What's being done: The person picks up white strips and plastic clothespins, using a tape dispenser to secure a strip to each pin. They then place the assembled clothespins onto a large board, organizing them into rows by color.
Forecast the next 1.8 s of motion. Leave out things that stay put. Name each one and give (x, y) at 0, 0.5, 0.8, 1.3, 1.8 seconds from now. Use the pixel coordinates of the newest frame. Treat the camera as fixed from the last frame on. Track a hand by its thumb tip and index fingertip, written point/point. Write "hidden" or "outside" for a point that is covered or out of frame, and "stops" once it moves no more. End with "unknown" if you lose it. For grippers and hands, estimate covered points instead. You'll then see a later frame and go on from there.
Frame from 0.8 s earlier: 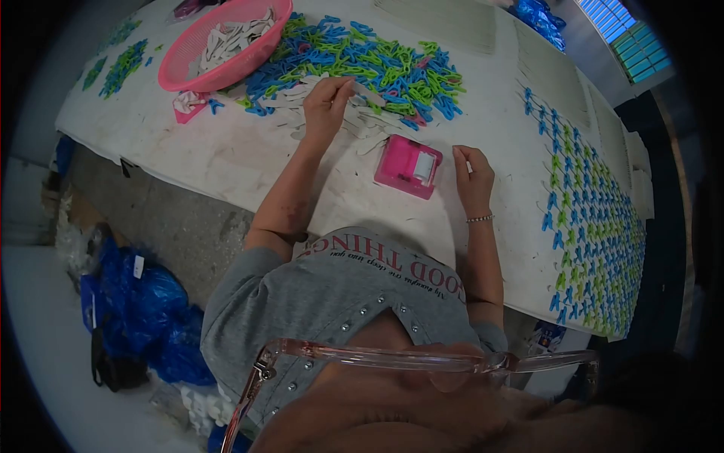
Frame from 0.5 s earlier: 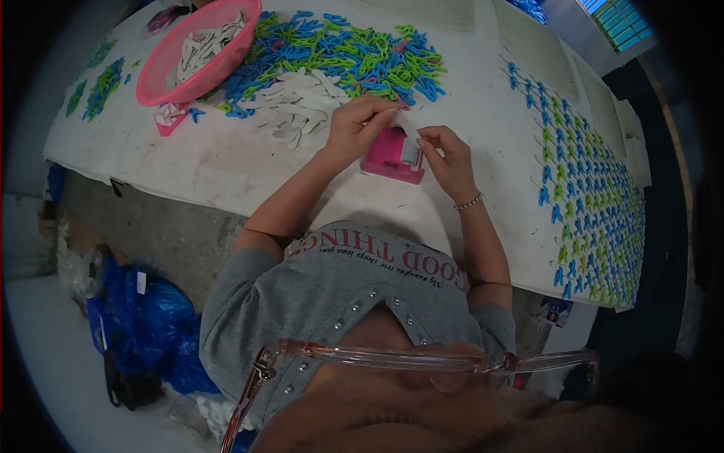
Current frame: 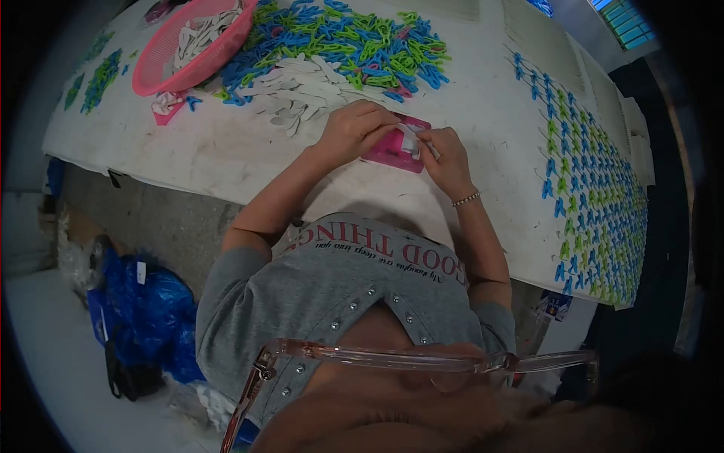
white strip: (414, 136) (439, 138) (436, 130) (414, 134) (436, 143)
left hand: (390, 128)/(395, 121) (416, 140)/(416, 135) (421, 144)/(417, 136) (393, 137)/(398, 122) (415, 143)/(419, 129)
right hand: (423, 143)/(421, 135) (454, 144)/(452, 129) (429, 143)/(435, 117) (419, 144)/(420, 126) (456, 155)/(455, 136)

